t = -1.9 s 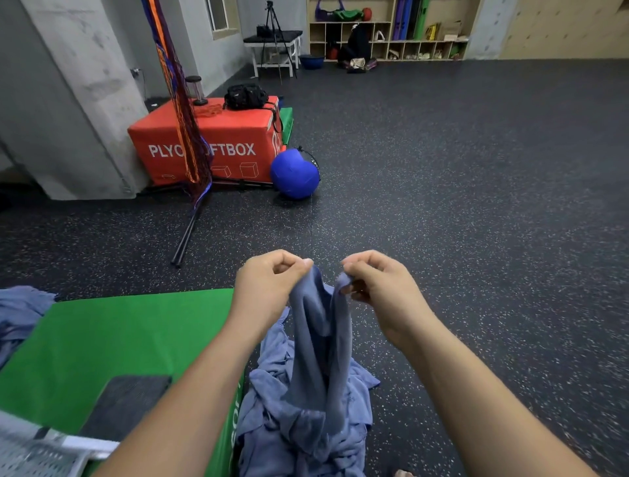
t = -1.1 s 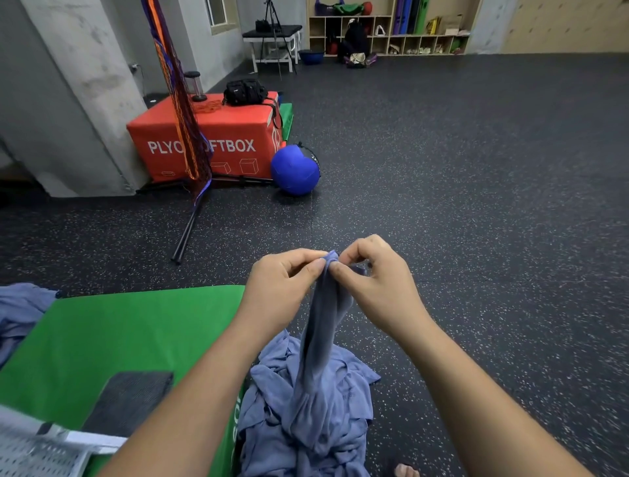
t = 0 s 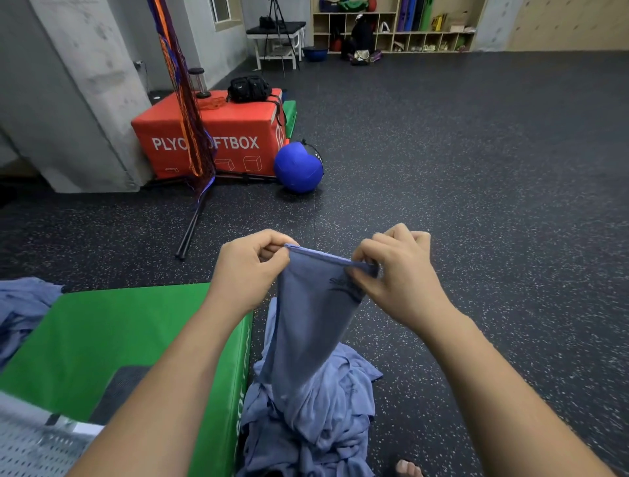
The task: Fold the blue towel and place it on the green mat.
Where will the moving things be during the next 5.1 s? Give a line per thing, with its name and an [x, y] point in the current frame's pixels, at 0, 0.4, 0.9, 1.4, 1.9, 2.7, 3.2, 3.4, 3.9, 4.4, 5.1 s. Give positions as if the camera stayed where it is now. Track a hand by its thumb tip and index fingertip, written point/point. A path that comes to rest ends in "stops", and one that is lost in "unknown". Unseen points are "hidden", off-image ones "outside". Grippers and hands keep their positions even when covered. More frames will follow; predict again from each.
blue towel with yoga logo: [313, 320] [315, 297] [330, 334] [341, 317] [368, 301] [367, 297] [363, 295] [356, 300] [371, 304] [361, 317] [319, 339]
left hand: [281, 253]/[295, 247] [277, 248]/[287, 241] [324, 267]/[333, 263] [335, 297]/[324, 278] [356, 292]/[355, 288] [295, 349]/[288, 351] [253, 357]/[253, 360] [246, 366]/[240, 370] [262, 345]/[261, 345] [307, 291]/[310, 296] [312, 291]/[309, 291]
right hand: [354, 270]/[364, 268] [357, 257]/[374, 261] [332, 281]/[336, 248] [351, 246]/[355, 248] [368, 229]/[374, 233] [406, 209]/[407, 212] [442, 209]/[442, 213] [438, 216]/[437, 221] [446, 214]/[446, 221] [406, 233]/[410, 241] [314, 288]/[327, 293]

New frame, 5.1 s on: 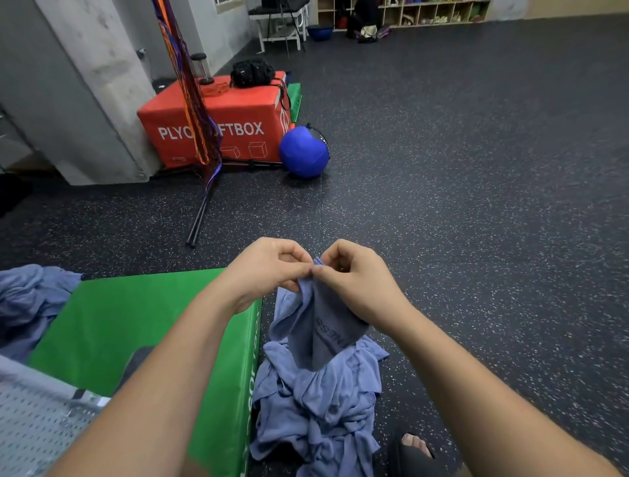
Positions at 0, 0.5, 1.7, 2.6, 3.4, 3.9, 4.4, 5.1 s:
blue towel with yoga logo: [319, 317] [324, 307] [322, 314] [352, 279] [348, 272] [362, 274] [328, 266] [341, 264]
left hand: [312, 272]/[310, 271] [314, 266]/[311, 261] [323, 267]/[329, 233] [311, 286]/[310, 273] [298, 226]/[288, 253] [310, 266]/[295, 266] [291, 233]/[284, 235] [306, 241]/[297, 237]
right hand: [313, 268]/[326, 272] [319, 266]/[327, 269] [324, 268]/[327, 265] [361, 227]/[365, 227] [369, 228]/[367, 226] [373, 225]/[373, 220] [373, 229]/[376, 228] [380, 226]/[380, 226]

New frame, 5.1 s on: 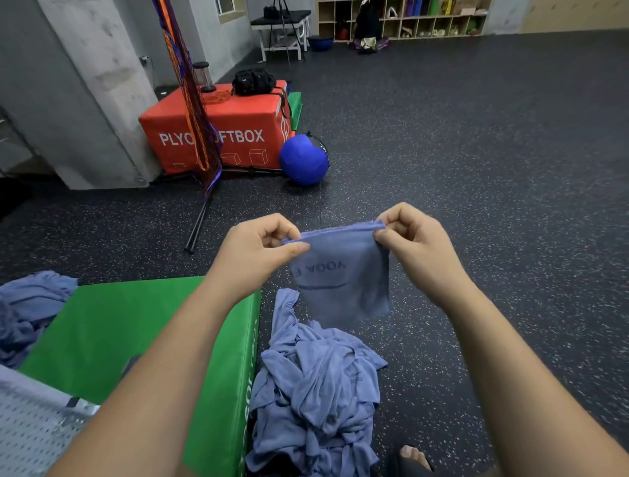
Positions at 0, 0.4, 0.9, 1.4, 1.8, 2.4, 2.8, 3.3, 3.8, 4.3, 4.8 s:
blue towel with yoga logo: [342, 273] [318, 298] [340, 317] [369, 271] [358, 250] [326, 282] [319, 287] [317, 284] [350, 253] [358, 254] [357, 247]
left hand: [306, 249]/[298, 245] [314, 266]/[306, 235] [320, 295]/[320, 265] [305, 314]/[305, 301] [281, 263]/[279, 262] [309, 245]/[305, 251] [318, 244]/[320, 249] [311, 267]/[321, 247] [299, 274]/[313, 231] [304, 242]/[315, 233] [314, 236]/[311, 213]
right hand: [380, 235]/[381, 235] [356, 269]/[349, 239] [334, 268]/[333, 266] [401, 208]/[402, 210] [426, 204]/[428, 206] [349, 238]/[354, 243] [327, 252]/[327, 250] [327, 268]/[331, 218] [378, 227]/[375, 215] [387, 220]/[384, 212] [384, 220]/[384, 215]

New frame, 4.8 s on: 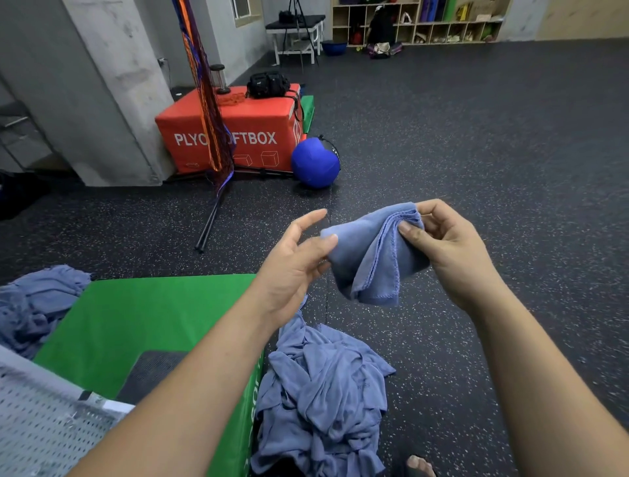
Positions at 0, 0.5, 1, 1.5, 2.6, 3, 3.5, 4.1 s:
blue towel with yoga logo: [374, 252] [372, 263] [355, 287] [329, 280] [372, 261] [343, 286] [245, 338] [224, 375]
left hand: [331, 239]/[329, 217] [358, 256]/[336, 224] [329, 304]/[331, 294] [297, 275]/[303, 266] [309, 279]/[313, 268] [332, 297]/[340, 275] [237, 331]/[236, 328] [207, 382]/[199, 390]
right hand: [402, 225]/[402, 220] [383, 241]/[387, 235] [366, 257]/[368, 249] [363, 294]/[360, 288] [403, 236]/[403, 233] [355, 254]/[357, 243] [266, 353]/[271, 329] [241, 359]/[247, 361]

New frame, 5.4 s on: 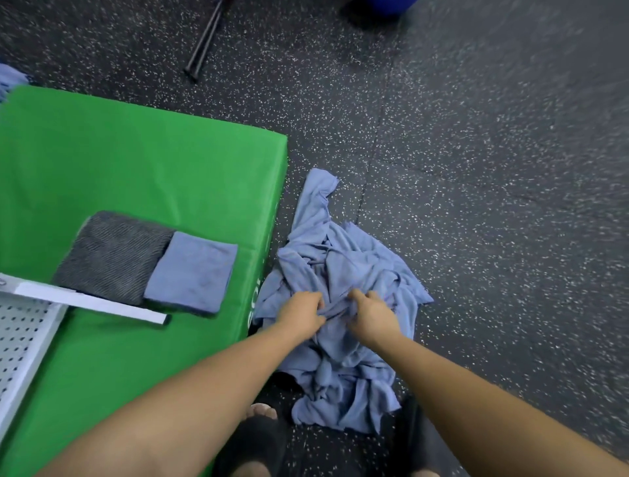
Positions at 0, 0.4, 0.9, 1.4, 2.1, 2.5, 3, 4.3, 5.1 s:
blue towel: [337, 290] [358, 300] [461, 289] outside [613, 270] [543, 391] [628, 344] [594, 356] outside
left hand: [325, 319]/[320, 312] [355, 292]/[352, 280] [557, 195]/[563, 175] [587, 291]/[575, 250] [480, 150]/[478, 141] outside outside/[610, 169] [533, 195]/[558, 200] outside
right hand: [355, 319]/[353, 304] [372, 291]/[382, 290] [580, 216]/[589, 157] outside outside outside outside outside outside

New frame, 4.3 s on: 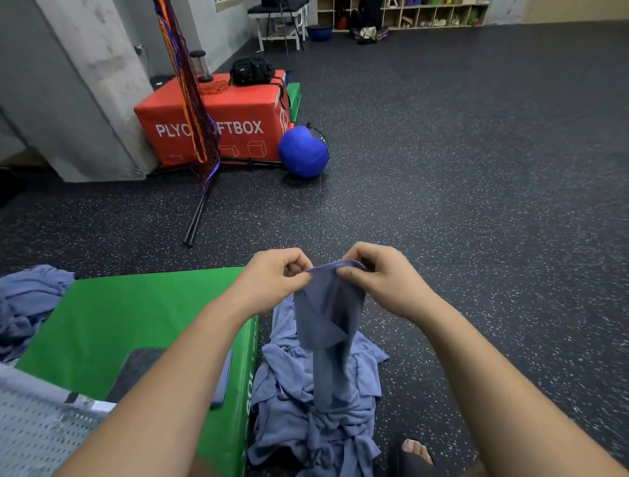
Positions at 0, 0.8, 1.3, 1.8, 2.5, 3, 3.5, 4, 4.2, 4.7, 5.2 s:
blue towel: [329, 320] [343, 292] [345, 314] [333, 329] [341, 322] [333, 307] [340, 302] [341, 312] [339, 312] [367, 293] [377, 285]
left hand: [306, 279]/[307, 279] [261, 240]/[263, 240] [314, 245]/[307, 255] [323, 254]/[326, 253] [327, 253]/[337, 244] [308, 247]/[321, 239] [297, 233]/[301, 225] [330, 253]/[334, 246] [334, 259]/[330, 248] [350, 304]/[346, 302] [322, 314]/[324, 308]
right hand: [340, 271]/[348, 275] [414, 218]/[415, 228] [357, 238]/[370, 252] [335, 261]/[323, 255] [337, 248]/[348, 249] [360, 268]/[361, 263] [374, 228]/[384, 232] [332, 264]/[336, 240] [343, 246]/[350, 248] [370, 219]/[375, 221] [425, 195]/[429, 201]

